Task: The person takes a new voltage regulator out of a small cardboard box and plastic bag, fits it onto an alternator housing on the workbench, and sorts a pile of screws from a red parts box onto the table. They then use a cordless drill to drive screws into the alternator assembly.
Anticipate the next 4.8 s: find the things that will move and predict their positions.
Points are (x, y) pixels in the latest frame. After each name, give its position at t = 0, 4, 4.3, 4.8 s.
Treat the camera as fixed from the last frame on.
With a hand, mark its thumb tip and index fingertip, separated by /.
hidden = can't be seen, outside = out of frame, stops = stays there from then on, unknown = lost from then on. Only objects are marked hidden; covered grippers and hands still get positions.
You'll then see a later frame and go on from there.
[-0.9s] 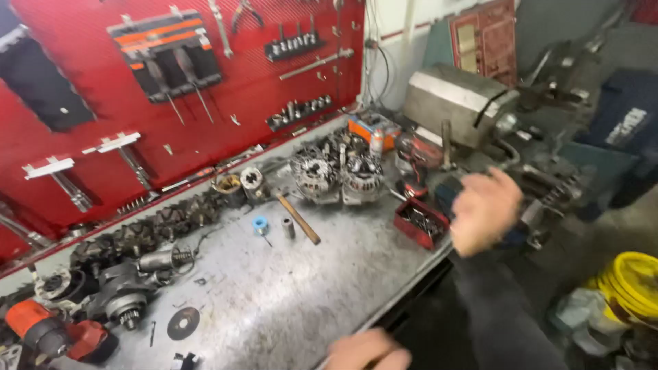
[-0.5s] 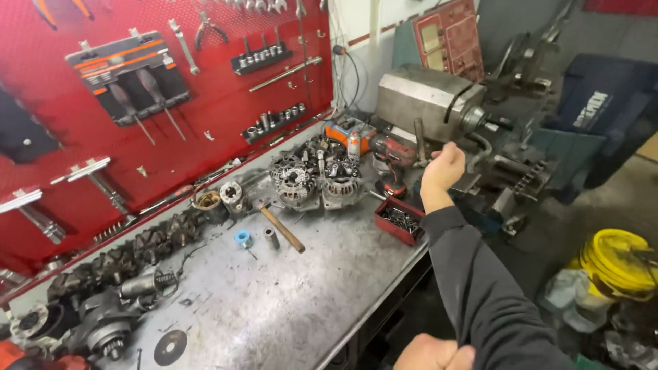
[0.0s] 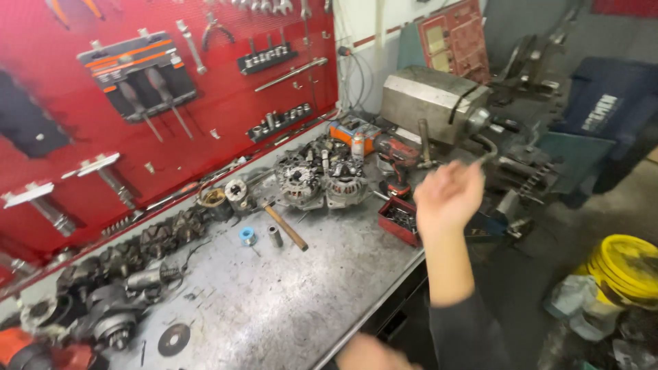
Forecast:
alternator with black rear plate: (345, 184) (345, 208) (340, 240) (316, 294)
left hand: (426, 354)/(406, 352) outside outside outside
right hand: (470, 169)/(449, 175) (345, 246)/(343, 241) (343, 276)/(339, 269) (341, 301)/(334, 293)

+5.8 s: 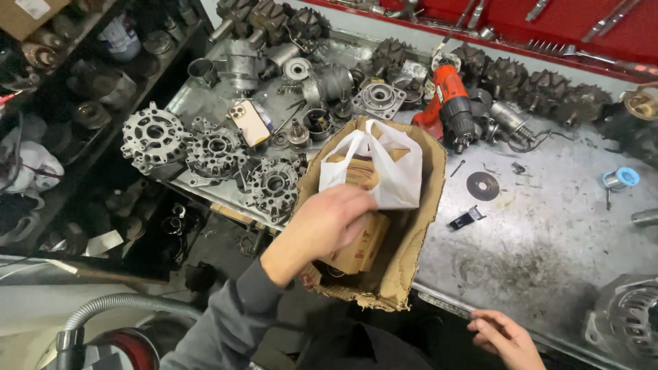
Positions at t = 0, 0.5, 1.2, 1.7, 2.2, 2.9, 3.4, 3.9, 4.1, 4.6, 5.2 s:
small brown cardboard parts box: (359, 175) (363, 184) (371, 160) (460, 280) (526, 343) (584, 365) (557, 346) (557, 335) (530, 338) (574, 354) (605, 357)
white plastic carrier bag: (376, 169) (378, 169) (389, 173) (355, 173) stops
left hand: (362, 218)/(371, 205) (356, 206)/(363, 179) (357, 176)/(362, 142) (459, 315)/(446, 248) (533, 358)/(539, 299) outside/(570, 326) (543, 337)/(539, 304) (562, 326)/(547, 298) (545, 321)/(531, 301) outside/(591, 331) outside/(621, 325)
right hand: (484, 323)/(476, 315) (470, 326)/(464, 316) (465, 314)/(456, 305) (510, 365)/(499, 313) (570, 368)/(542, 337) outside/(619, 350) (593, 365)/(589, 344) (594, 365)/(622, 324) outside/(616, 331) outside/(591, 336) outside/(617, 329)

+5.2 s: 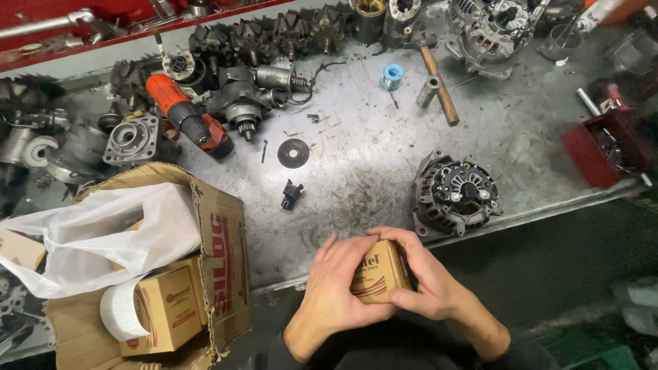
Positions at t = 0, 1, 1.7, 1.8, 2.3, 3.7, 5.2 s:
small brown cardboard parts box: (380, 271) (370, 259) (351, 255) (349, 255) (354, 252) (321, 154) (321, 154)
clear plastic bag: hidden hidden hidden hidden hidden (426, 215) (385, 245)
black voltage regulator: hidden hidden hidden hidden hidden (429, 221) (385, 251)
left hand: (389, 302)/(373, 240) (372, 286)/(355, 235) (354, 281)/(345, 258) (352, 281)/(345, 255) (359, 274)/(357, 245) (404, 217)/(405, 209) (359, 233)/(381, 233)
right hand: (392, 299)/(385, 235) (401, 251)/(378, 227) (379, 260)/(367, 252) (381, 260)/(367, 251) (362, 264)/(359, 249) (459, 216)/(453, 211) (418, 227)/(408, 227)

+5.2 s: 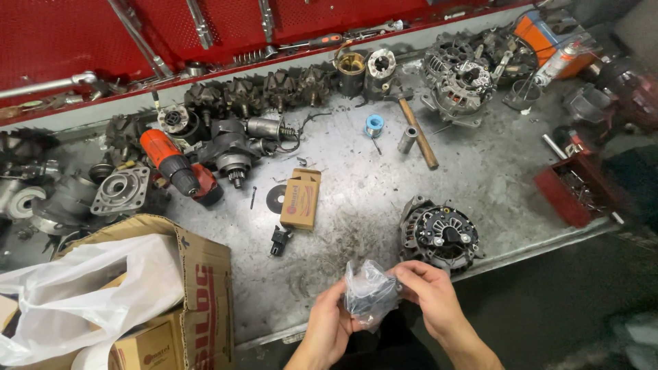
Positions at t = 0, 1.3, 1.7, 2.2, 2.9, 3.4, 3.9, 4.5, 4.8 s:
clear plastic bag: (370, 291) (375, 281) (390, 305) (382, 278) (368, 261) (358, 264) (380, 269) (388, 276) (366, 150)
black voltage regulator: (370, 298) (367, 295) (392, 323) (384, 301) (386, 279) (388, 264) (380, 279) (368, 290) (334, 287)
left hand: (343, 280)/(365, 279) (338, 287)/(348, 283) (366, 289)/(374, 280) (372, 274)/(374, 265) (364, 270)/(362, 270) (336, 272)/(334, 270) (342, 271)/(368, 263) (341, 271)/(359, 269) (317, 276)/(326, 275)
right hand: (401, 272)/(392, 272) (398, 270)/(383, 269) (396, 290)/(381, 275) (395, 271)/(392, 260) (385, 268)/(380, 247) (405, 254)/(391, 252) (405, 260)/(405, 258) (402, 260)/(404, 261) (398, 205)/(418, 175)

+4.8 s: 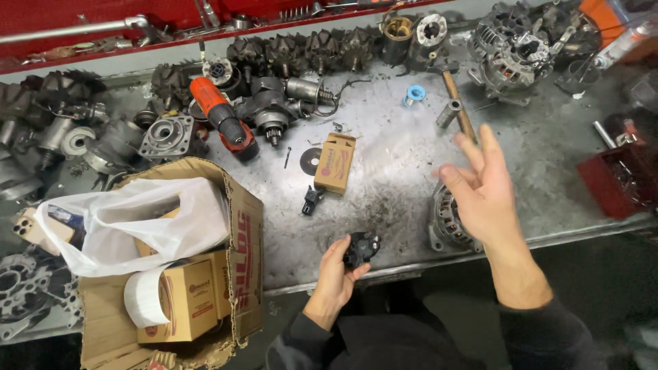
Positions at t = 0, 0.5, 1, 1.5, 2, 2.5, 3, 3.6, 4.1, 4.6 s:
alternator with black rear plate: (450, 218) (450, 218) (450, 218) (450, 218) (450, 218) (450, 218) (450, 218) (450, 218) (450, 218) (480, 213)
black voltage regulator: (361, 250) (372, 233) (375, 230) (338, 217) (377, 233) (438, 262) (458, 257) (492, 250) (490, 238) (487, 229)
small black plastic cap: hidden (377, 222) (387, 225) (399, 243) (394, 143) stops
left hand: (346, 237)/(354, 237) (371, 253)/(363, 223) (374, 248)/(367, 237) (333, 234)/(318, 218) (363, 249)/(352, 224) (420, 267)/(418, 243) (427, 251)/(442, 233) (487, 269)/(482, 248) (485, 252)/(468, 224) (484, 242)/(483, 197)
right hand: (447, 171)/(472, 142) (394, 228)/(398, 213) (388, 235)/(394, 224) (392, 250)/(406, 242) (391, 268)/(406, 206) (432, 284)/(445, 239) (465, 279)/(461, 243) (495, 267)/(505, 238) (500, 254)/(507, 227) (495, 247)/(505, 222)

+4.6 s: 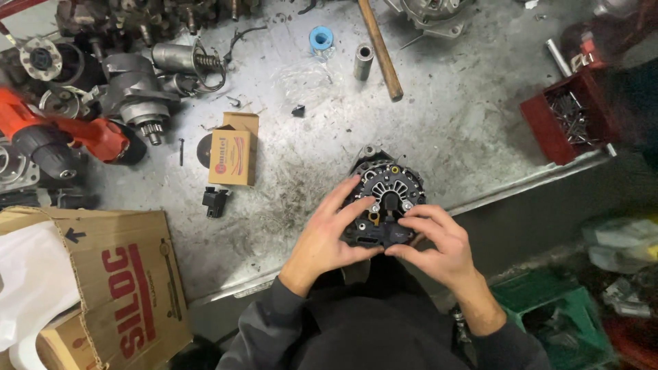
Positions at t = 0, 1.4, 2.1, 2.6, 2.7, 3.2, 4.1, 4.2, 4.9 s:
alternator with black rear plate: (387, 199) (385, 199) (383, 197) (381, 196) (378, 197) (371, 199) stops
black voltage regulator: (380, 232) (384, 226) (382, 226) (397, 223) (398, 223) (390, 232) (389, 231) (389, 231) (392, 226)
left hand: (376, 249)/(372, 198) (377, 243)/(372, 197) (383, 241)/(371, 199) (399, 241)/(402, 200) (399, 242)/(401, 201) (393, 248)/(392, 209) (394, 247)/(386, 211) stops
right hand: (392, 250)/(401, 220) (395, 244)/(405, 197) (402, 243)/(402, 217) (426, 213)/(427, 199) (424, 199)/(427, 203) (403, 197)/(419, 214) (393, 198)/(410, 212) (393, 198)/(410, 211) (414, 230)/(417, 186)

